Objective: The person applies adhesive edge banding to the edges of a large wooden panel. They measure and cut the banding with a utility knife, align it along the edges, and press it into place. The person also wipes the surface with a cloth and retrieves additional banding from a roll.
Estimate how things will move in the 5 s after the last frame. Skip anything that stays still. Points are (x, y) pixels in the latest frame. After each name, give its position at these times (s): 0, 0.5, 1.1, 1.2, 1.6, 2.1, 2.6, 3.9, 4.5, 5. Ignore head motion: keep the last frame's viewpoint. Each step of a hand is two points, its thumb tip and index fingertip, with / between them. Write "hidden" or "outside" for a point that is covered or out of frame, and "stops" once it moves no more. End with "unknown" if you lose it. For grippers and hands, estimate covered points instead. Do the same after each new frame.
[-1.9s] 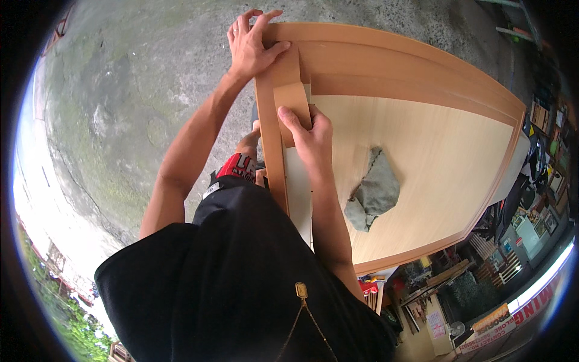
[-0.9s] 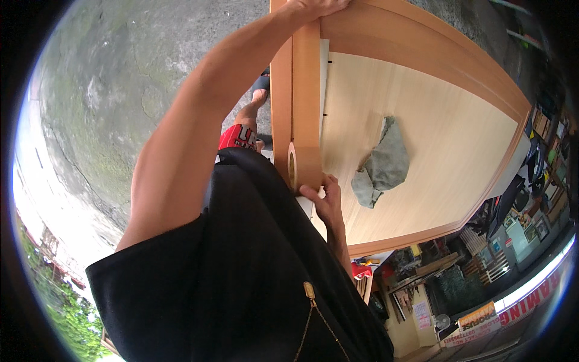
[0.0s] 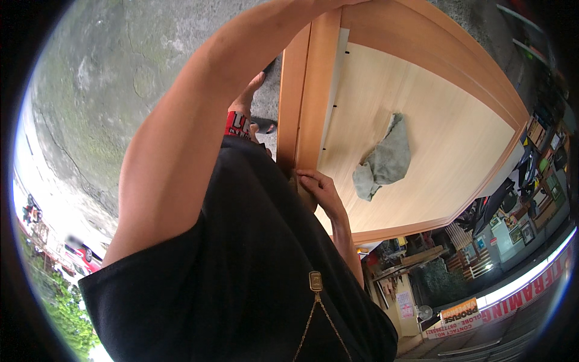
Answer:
roll of brown tape: (306, 192) (308, 182) (308, 181) (308, 180) (309, 180) (307, 181) (302, 180) (294, 241) (295, 236) (294, 234)
left hand: outside outside outside outside outside outside (377, 36)/outside (360, 90)/(348, 49) unknown
right hand: (302, 177)/(296, 173) (312, 155)/(298, 165) (318, 149)/(297, 163) (319, 148)/(296, 162) (322, 147)/(296, 160) (323, 147)/(295, 160) (328, 141)/(294, 153) (291, 236)/(290, 229) (298, 216)/(289, 221) (297, 213)/(288, 219)

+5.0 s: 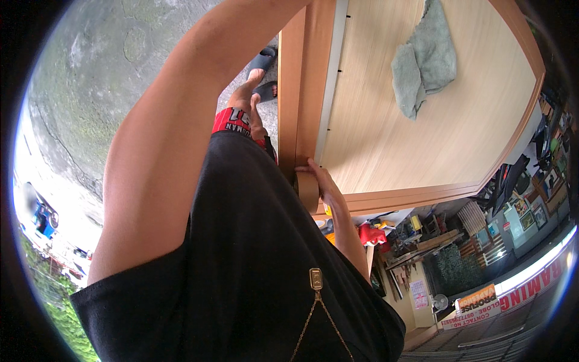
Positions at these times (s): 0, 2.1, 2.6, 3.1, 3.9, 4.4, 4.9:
roll of brown tape: (307, 191) (298, 234) (298, 234) (296, 229) (294, 221) (287, 228) hidden
right hand: (309, 158)/(297, 171) (297, 225)/(292, 223) (296, 224)/(291, 222) (296, 217)/(291, 218) (299, 207)/(293, 204) (291, 214)/(280, 212) (270, 202)/(269, 197)

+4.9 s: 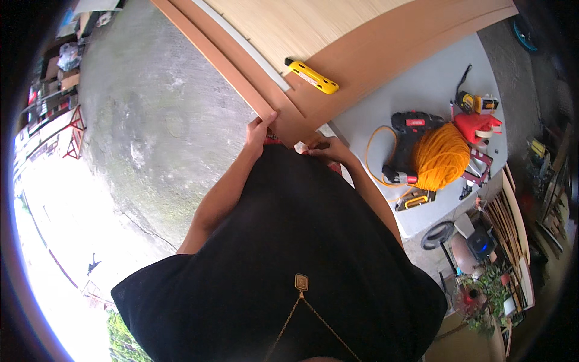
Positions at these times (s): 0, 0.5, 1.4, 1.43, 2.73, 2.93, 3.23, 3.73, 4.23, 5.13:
roll of brown tape: hidden hidden hidden hidden hidden hidden hidden hidden (299, 144) (371, 230)
yellow and black utility knife: (313, 76) (313, 76) (305, 144) (302, 142) (289, 136) (287, 137) (280, 142) (279, 153) (308, 153) (342, 261)
left hand: (272, 113)/(263, 113) (232, 60)/(221, 40) (289, 116)/(298, 109) (290, 116)/(298, 110) (263, 122)/(292, 116) unknown
right hand: (310, 151)/(313, 151) (324, 146)/(329, 149) (304, 144)/(306, 147) (297, 142)/(304, 146) (284, 135)/(294, 138) (284, 136)/(293, 140) (276, 142)/(287, 145) (275, 150)/(284, 158) (317, 137)/(312, 134) (356, 223)/(349, 237)

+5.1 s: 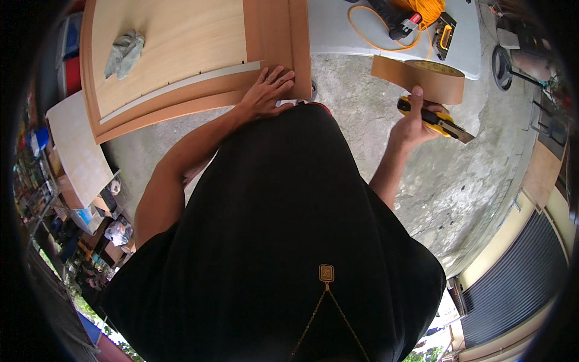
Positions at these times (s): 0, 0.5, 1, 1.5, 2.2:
roll of brown tape: (433, 81) (403, 83) (381, 52) (270, 52) (189, 33)
yellow and black utility knife: (434, 120) (421, 111) (413, 76) (307, 24) outside
left hand: (291, 104)/(291, 82) (302, 92)/(292, 77) (301, 83)/(294, 73) (274, 88)/(266, 65) (197, 56)/(186, 42)
right hand: (416, 88)/(427, 109) (398, 91)/(414, 103) (381, 63)/(400, 68) (282, 29)/(291, 25) outside

